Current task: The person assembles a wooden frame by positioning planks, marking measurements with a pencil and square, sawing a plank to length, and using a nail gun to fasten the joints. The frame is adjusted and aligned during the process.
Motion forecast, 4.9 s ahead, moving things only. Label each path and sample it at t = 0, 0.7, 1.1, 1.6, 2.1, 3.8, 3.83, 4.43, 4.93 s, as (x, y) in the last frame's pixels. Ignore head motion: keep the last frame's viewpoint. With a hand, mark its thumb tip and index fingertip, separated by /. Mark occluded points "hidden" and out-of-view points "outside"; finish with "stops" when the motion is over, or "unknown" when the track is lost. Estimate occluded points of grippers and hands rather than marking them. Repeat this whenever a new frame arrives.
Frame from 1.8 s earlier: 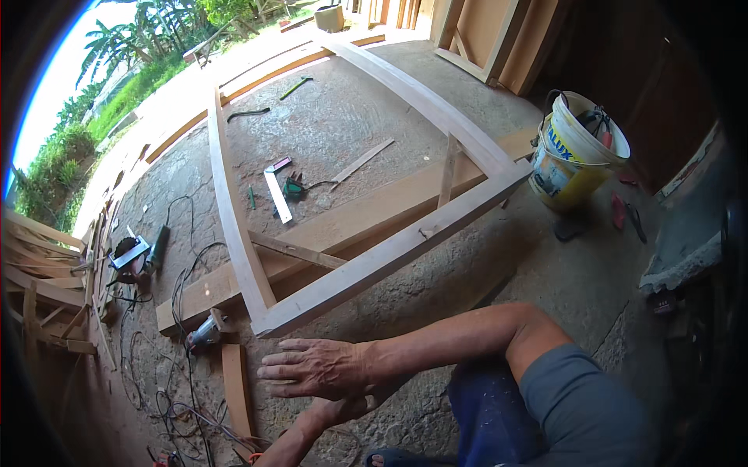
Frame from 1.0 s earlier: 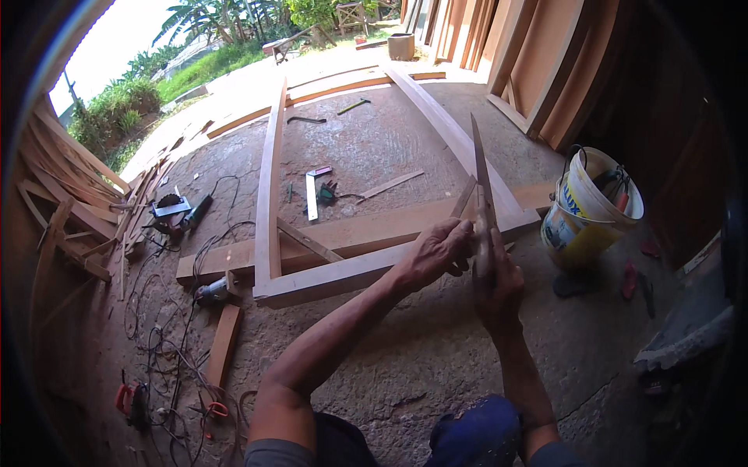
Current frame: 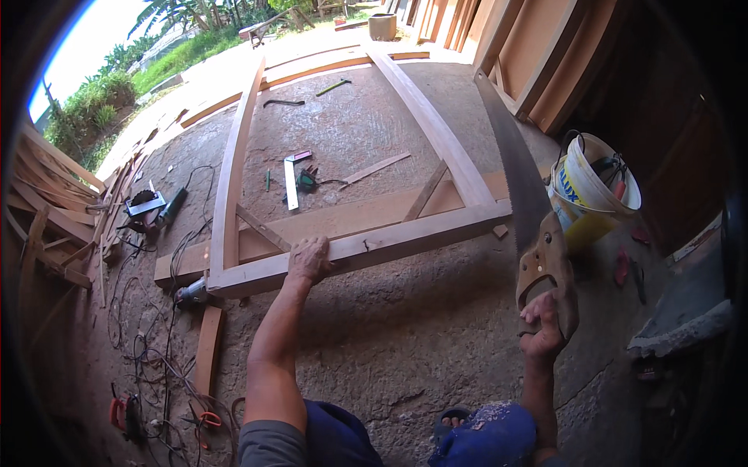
hand saw with wooden handle: (532, 210) (551, 242) (543, 269) (518, 276) (515, 259) (515, 259) (515, 259) (515, 259) (521, 275)
wooden door frame with corner braces: (362, 248) (368, 244) (380, 242) (360, 261) (362, 271) (377, 294) (377, 295) (357, 260) (368, 230)
left hand: (339, 264)/(323, 248) (360, 259)/(346, 233) (354, 263)/(344, 239) (283, 283)/(284, 291) (276, 296)/(295, 278) (274, 298)/(286, 297) (275, 298)/(287, 297) (287, 247)/(266, 253) (416, 227)/(397, 209)
right hand: (550, 296)/(551, 280) (549, 296)/(555, 274) (521, 334)/(528, 314) (496, 348)/(496, 321) (502, 237)/(481, 237) (498, 244)/(473, 240) (497, 248)/(473, 245) (469, 261)/(465, 263) (502, 372)/(499, 345)

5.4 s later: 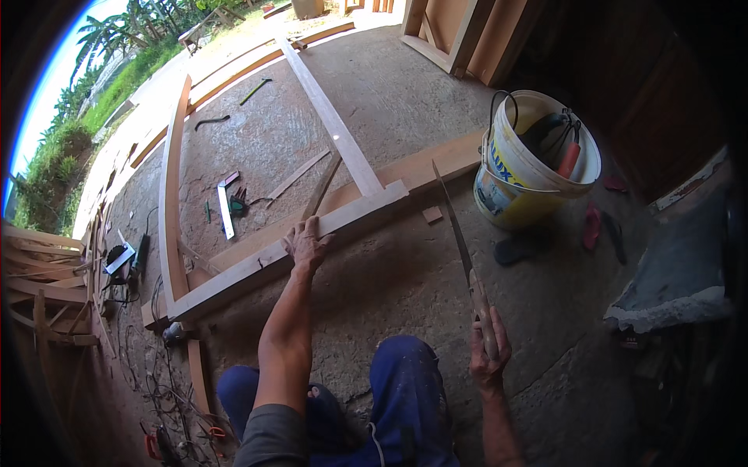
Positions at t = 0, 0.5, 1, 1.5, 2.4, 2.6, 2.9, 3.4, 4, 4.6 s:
hand saw with wooden handle: (469, 266) (433, 267) (431, 266) (420, 234) (404, 202) (404, 244) (398, 197) (396, 191) (396, 206) (422, 283)
wooden door frame with corner braces: (292, 248) (286, 254) (286, 253) (287, 249) (290, 250) (281, 258) (290, 251) (291, 249) (287, 253) (282, 259)
right hand: (475, 333)/(492, 308) (444, 326)/(459, 302) (446, 326)/(459, 301) (434, 296)/(444, 272) (422, 261)/(428, 239) (433, 309)/(436, 284) (416, 261)/(421, 237) (416, 265)/(421, 241) (418, 272)/(421, 247) (449, 351)/(451, 325)

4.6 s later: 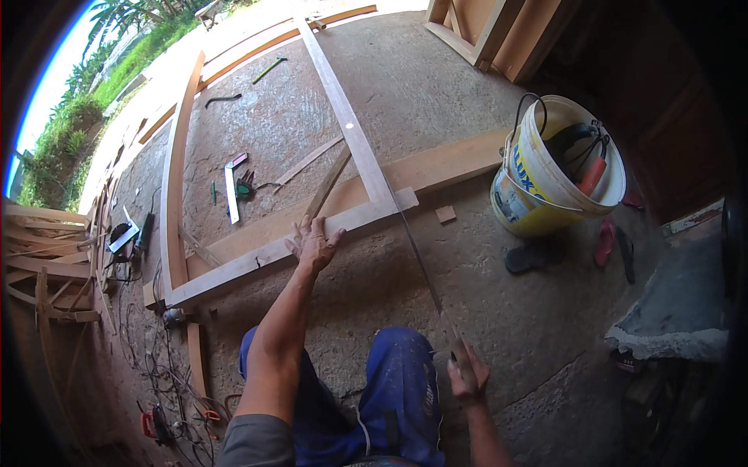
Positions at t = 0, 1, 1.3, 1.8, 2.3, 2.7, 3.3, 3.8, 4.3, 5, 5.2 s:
hand saw with wooden handle: (435, 298) (435, 302) (411, 187) (410, 185) (410, 185) (421, 233) (410, 204) (410, 205) (413, 209) (423, 279) (419, 227)
wooden door frame with corner braces: (290, 246) (289, 248) (301, 236) (299, 236) (298, 237) (298, 237) (297, 238) (295, 239) (297, 238) (289, 244) (295, 240)
left hand: (342, 232)/(320, 219) (342, 233)/(321, 220) (355, 227)/(334, 212) (354, 226)/(333, 212) unknown
right hand: (452, 360)/(457, 335) (448, 360)/(452, 333) (428, 255)/(433, 229) (427, 256)/(432, 229) (425, 254)/(430, 228) (437, 290)/(441, 264) (427, 264)/(434, 237) (425, 263)/(431, 238) (426, 267)/(433, 242) (441, 327)/(443, 303) (428, 284)/(437, 261)

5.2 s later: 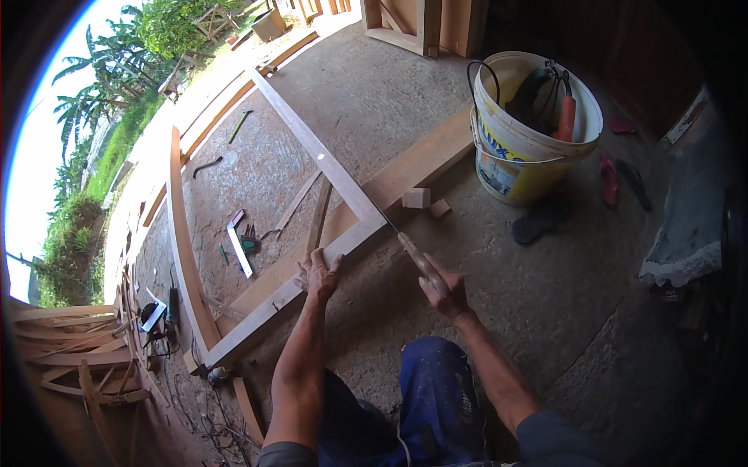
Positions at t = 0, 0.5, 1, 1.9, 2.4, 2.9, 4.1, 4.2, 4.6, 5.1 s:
hand saw with wooden handle: (401, 236) (428, 250) (427, 257) (427, 257) (427, 257) (450, 262) (448, 232) (440, 217) (354, 214) (312, 271)
wooden door frame with corner braces: (299, 285) (296, 289) (303, 290) (282, 312) (276, 308) (285, 301) (308, 266) (313, 257) (302, 259) (329, 239)
small flat wood offcut: (441, 209) (441, 209) (439, 205) (458, 251) (147, 338) hidden hidden hidden hidden hidden
chunky wood offcut block: (416, 198) (416, 198) (416, 198) (452, 238) (124, 335) hidden hidden hidden hidden hidden
left hand: (339, 258)/(317, 251) (337, 263)/(315, 255) (343, 268)/(320, 260) (347, 263)/(330, 254) (280, 329)/(272, 321) (246, 344)/(231, 346) (310, 284)/(288, 277) (321, 267)/(298, 261) (279, 278)/(277, 273) (244, 327)/(245, 320)
right hand: (428, 286)/(428, 261) (461, 318)/(447, 303) (439, 225)/(440, 209) (479, 229)/(483, 227) (201, 317)/(212, 277) (414, 309)/(422, 288) (452, 337)/(462, 329) (441, 337)/(451, 326) (366, 327)/(373, 301) (332, 382)/(333, 356)

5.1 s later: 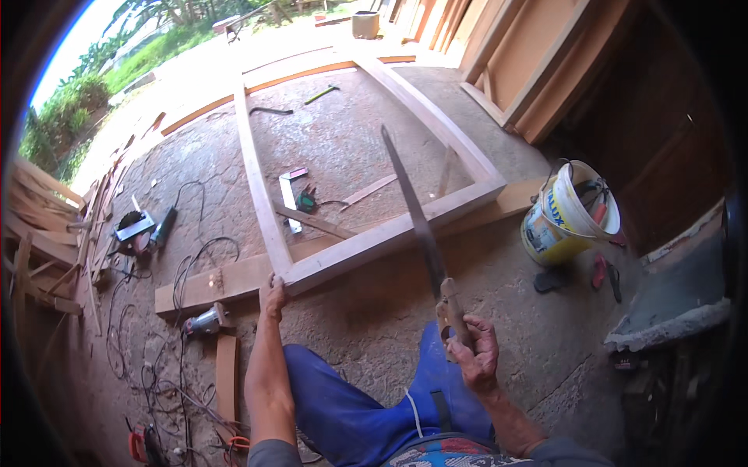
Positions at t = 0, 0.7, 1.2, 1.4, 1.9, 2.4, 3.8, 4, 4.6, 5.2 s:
hand saw with wooden handle: (429, 245) (424, 249) (387, 276) (376, 299) (351, 343) (357, 358) (335, 332) (363, 368) (346, 356) (326, 299)
wooden door frame with corner braces: (400, 231) (415, 221) (415, 227) (422, 227) (418, 231) (420, 227) (412, 223) (418, 223) (411, 224) (426, 222)
left hand: (266, 279)/(264, 273) (286, 280)/(284, 281) (307, 279)/(305, 278) (315, 277)/(316, 277) (315, 274)/(319, 276) (309, 269)/(311, 276) (295, 270)/(295, 272) (295, 272)/(295, 276) (298, 273)/(299, 279) (310, 275)/(308, 274)
right hand: (447, 342)/(456, 317) (431, 354)/(444, 330) (417, 380)/(426, 349) (404, 380)/(414, 348) (377, 419)/(386, 392) (379, 424)/(387, 398) (356, 401)/(364, 371) (382, 431)/(390, 403) (373, 413)/(377, 388) (348, 359)/(352, 333)

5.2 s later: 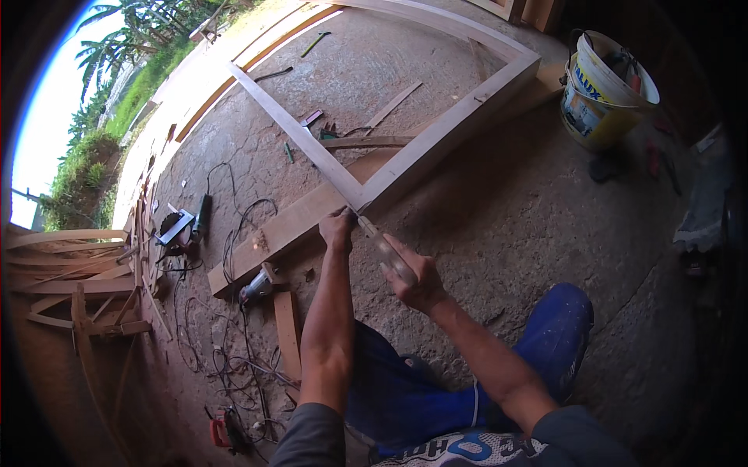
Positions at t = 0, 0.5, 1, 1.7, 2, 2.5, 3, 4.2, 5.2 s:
hand saw with wooden handle: (362, 219) (355, 216) (343, 205) (404, 278) (342, 202) (349, 206) (351, 205) (419, 283) (410, 275)
wooden door frame with corner braces: (453, 123) (452, 125) (452, 124) (434, 137) (453, 124) (449, 125) (447, 125) (438, 136) (438, 136)
left hand: (349, 207)/(349, 208) (355, 205)/(353, 206) (357, 205)/(358, 207) (355, 213)/(356, 215) (361, 204)/(361, 205) (363, 204)/(364, 206) (363, 203)/(365, 206) (358, 210)/(360, 214) (357, 208)/(359, 215)
right hand: (396, 279)/(395, 248) (393, 272)/(390, 246) (380, 249)/(376, 222) (449, 328)/(439, 301) (382, 245)/(374, 216) (391, 257)/(382, 231) (397, 258)/(388, 229) (459, 335)/(447, 307) (448, 322)/(438, 292)

